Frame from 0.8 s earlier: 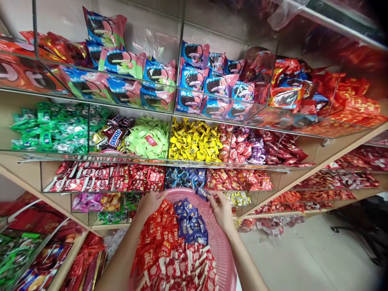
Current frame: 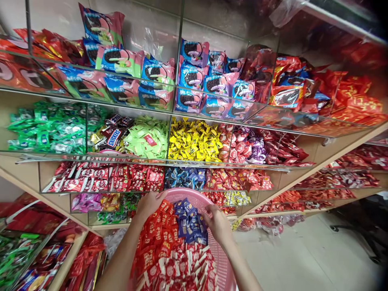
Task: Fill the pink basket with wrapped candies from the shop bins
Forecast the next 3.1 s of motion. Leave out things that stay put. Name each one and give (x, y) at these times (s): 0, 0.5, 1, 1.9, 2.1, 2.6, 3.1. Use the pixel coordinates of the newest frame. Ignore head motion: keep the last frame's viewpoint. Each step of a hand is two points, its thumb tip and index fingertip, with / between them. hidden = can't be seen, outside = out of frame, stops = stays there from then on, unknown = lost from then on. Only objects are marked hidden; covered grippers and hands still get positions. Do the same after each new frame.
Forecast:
blue wrapped candy: hidden hidden (199, 176) (195, 213) hidden hidden hidden
right hand: (205, 213)/(205, 211) (200, 177)/(199, 175) (200, 176)/(198, 178) (199, 214)/(200, 217) (196, 200)/(196, 202) (203, 177)/(199, 167) (203, 178)/(199, 173)

